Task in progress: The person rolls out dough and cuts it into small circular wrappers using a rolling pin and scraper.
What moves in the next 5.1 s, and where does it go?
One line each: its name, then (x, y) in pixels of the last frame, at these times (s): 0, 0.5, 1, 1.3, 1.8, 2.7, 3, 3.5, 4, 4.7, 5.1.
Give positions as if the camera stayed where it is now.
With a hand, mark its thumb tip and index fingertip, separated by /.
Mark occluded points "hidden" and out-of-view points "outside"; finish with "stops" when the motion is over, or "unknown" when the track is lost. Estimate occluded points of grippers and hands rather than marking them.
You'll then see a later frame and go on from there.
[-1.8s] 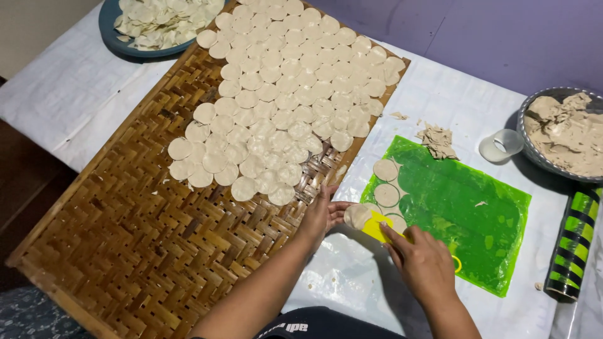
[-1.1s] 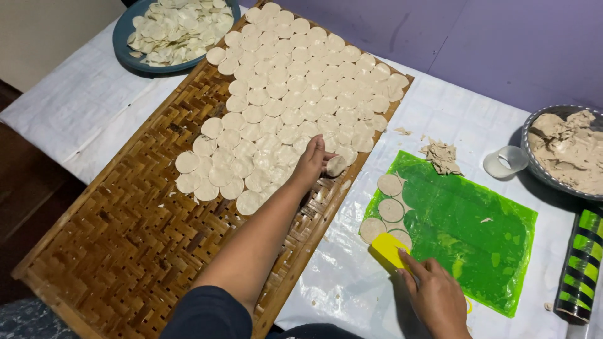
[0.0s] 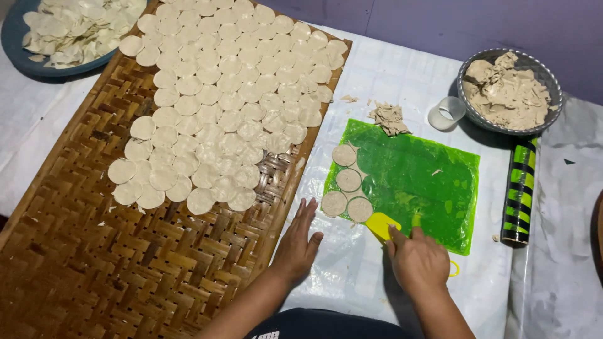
yellow plastic spatula: (390, 232) (378, 223) (355, 231) (357, 230) (360, 231) (394, 217) (387, 215) (369, 202) (371, 177) (372, 136) (393, 140)
round dough wrapper: (359, 209) (354, 209) (320, 215) (297, 199) (272, 167) (265, 161) stops
left hand: (322, 231)/(313, 201) (294, 216)/(307, 205) (276, 192)/(304, 192) (277, 192)/(285, 177) (258, 162)/(253, 144) (253, 157)/(247, 139) (304, 216)/(301, 190) (318, 234)/(314, 208) stops
right hand: (389, 244)/(393, 228) (380, 240)/(380, 221) (358, 247)/(356, 226) (360, 246)/(357, 226) (364, 246)/(363, 227) (392, 232)/(396, 215) (387, 226)/(391, 211) (370, 215)/(375, 201) (369, 187)/(373, 174) (377, 143)/(378, 144) (401, 139)/(402, 158)

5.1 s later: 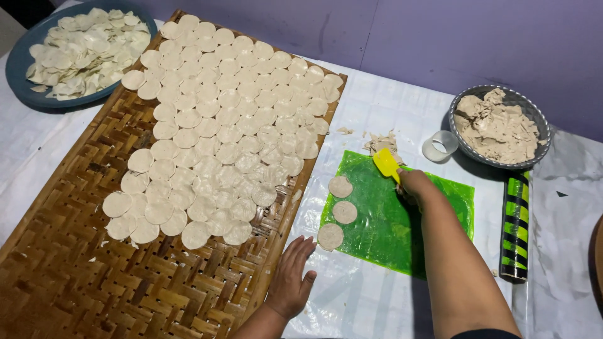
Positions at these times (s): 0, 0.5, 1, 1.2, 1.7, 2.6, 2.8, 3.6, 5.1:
yellow plastic spatula: (391, 170) (384, 198) (363, 199) (358, 195) (334, 231) (360, 239) (361, 238) (377, 236) (347, 249)
round dough wrapper: (340, 186) (340, 186) (341, 187) (337, 186) (300, 220) (295, 195) stops
round dough wrapper: (345, 212) (345, 212) (345, 212) (345, 212) (345, 212) (345, 212) (345, 212) (345, 212) (290, 219)
left hand: (316, 270)/(313, 243) (317, 271)/(314, 244) (314, 268)/(311, 243) (301, 251)/(304, 231) (257, 212)/(285, 204) (283, 199)/(282, 169) (283, 201)/(280, 169) (294, 236)/(295, 206) (260, 209)/(268, 196)
right hand: (399, 169)/(400, 188) (383, 210)/(391, 194) (366, 212)/(369, 197) (361, 209)/(363, 191) (339, 247)/(336, 223) (364, 255)/(367, 232) (365, 256)/(368, 233) (378, 250)/(384, 234) (352, 265)/(354, 245)

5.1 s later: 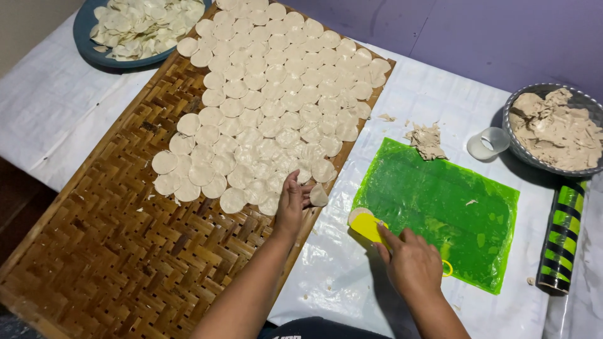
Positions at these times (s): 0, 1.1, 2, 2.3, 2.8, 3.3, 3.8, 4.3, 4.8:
yellow plastic spatula: (373, 230) (393, 231) (383, 231) (392, 229) (383, 234) (378, 240) (393, 234) (367, 235) (366, 235)
round dough wrapper: (358, 216) (358, 216) (357, 217) (357, 219) (357, 219) (360, 220) (360, 221) (341, 229) (328, 221)
left hand: (291, 182)/(299, 171) (302, 177)/(292, 162) (298, 201)/(311, 196) (304, 204)/(318, 205) (306, 206)/(319, 206) (305, 207)/(318, 204) (308, 208)/(319, 205) (305, 204)/(323, 207) (290, 199)/(310, 195)
right hand: (377, 246)/(381, 227) (395, 247)/(401, 228) (385, 248)/(389, 229) (394, 244)/(399, 226) (385, 251)/(390, 231) (385, 254)/(386, 242) (395, 249)/(400, 229) (373, 253)/(373, 229) (371, 252)/(371, 230)

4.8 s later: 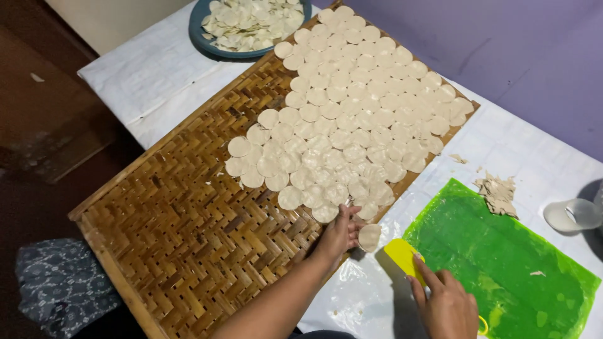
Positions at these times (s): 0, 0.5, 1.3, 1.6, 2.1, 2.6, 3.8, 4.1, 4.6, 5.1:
yellow plastic spatula: (409, 262) (419, 270) (425, 266) (491, 260) (521, 198) (551, 255) (496, 250) outside outside outside
round dough wrapper: (369, 237) (268, 122) (270, 103) (264, 106) stops
clump of dough scraps: (497, 194) (497, 194) (497, 194) (497, 194) (498, 184) (514, 240) (514, 252) (518, 263) stops
left hand: (341, 206)/(359, 208) (244, 107)/(252, 101) (260, 77)/(251, 76) (341, 131)/(326, 109) (420, 252)/(412, 215) (422, 255)/(415, 219) (423, 253)/(415, 217) (420, 250)/(414, 216) (596, 210)/(588, 183) outside
right hand: (411, 280)/(416, 259) (423, 286)/(430, 265) (428, 283)/(436, 264) (485, 270)/(508, 260) (513, 208)/(527, 201) (545, 274)/(565, 249) (485, 265)/(491, 248) outside outside outside

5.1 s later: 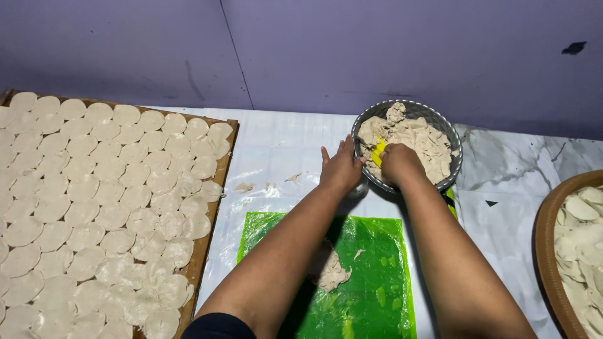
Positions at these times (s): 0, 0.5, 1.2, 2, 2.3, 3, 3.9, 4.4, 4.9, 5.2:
yellow plastic spatula: (380, 153) (386, 146) (390, 151) (350, 265) (335, 269) (328, 276) (522, 331) stops
green and black striped rolling pin: (451, 202) (451, 202) (451, 202) (451, 202) (451, 202) (451, 202) (444, 235) (365, 277) (326, 254) (332, 242)
clump of dough scraps: (328, 268) (328, 268) (328, 268) (321, 263) (319, 262) (317, 267) (314, 279) (314, 279) (322, 264) (324, 262)
left hand: (364, 160)/(347, 137) (367, 161)/(350, 136) (371, 171)/(371, 126) (291, 273)/(306, 246) (281, 294)/(299, 258) (265, 302)/(282, 262) (256, 307)/(251, 275) (263, 298)/(255, 263) (294, 248)/(290, 222) (300, 222)/(289, 194)
right hand: (385, 155)/(386, 156) (391, 153)/(393, 154) (396, 155)/(398, 166) (378, 291)/(354, 263) (349, 304)/(331, 270) (343, 317)/(326, 284) (436, 289)/(468, 278) outside/(414, 324) (342, 261)/(350, 236) (345, 226)/(356, 204)

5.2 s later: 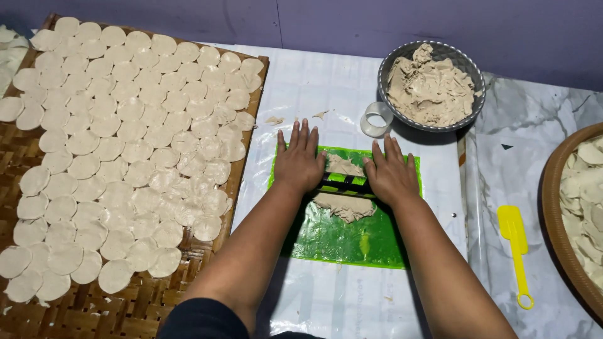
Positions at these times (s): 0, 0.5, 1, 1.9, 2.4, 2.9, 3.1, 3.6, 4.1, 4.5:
green and black striped rolling pin: (345, 185) (340, 217) (335, 185) (337, 192) (339, 222) (336, 228) (335, 246) (331, 284) (331, 245) (334, 225)
clump of dough scraps: (343, 190) (342, 198) (337, 199) (338, 206) (340, 207) (338, 212) (337, 217) (335, 227) stops
left hand: (323, 153)/(313, 128) (312, 217)/(301, 188) (307, 153)/(299, 128) (309, 162)/(301, 139) (309, 217)/(303, 189) (310, 188)/(298, 161) (307, 221)/(300, 196) (279, 290)/(291, 267) (300, 224)/(292, 202) (297, 199)/(291, 168)
right hand: (365, 159)/(376, 142) (361, 229)/(384, 197) (357, 155)/(372, 135) (361, 165)/(379, 142) (362, 222)/(383, 195) (365, 194)/(375, 172) (364, 224)/(376, 200) (374, 301)/(374, 269) (360, 233)/(377, 210) (362, 197)/(370, 171)

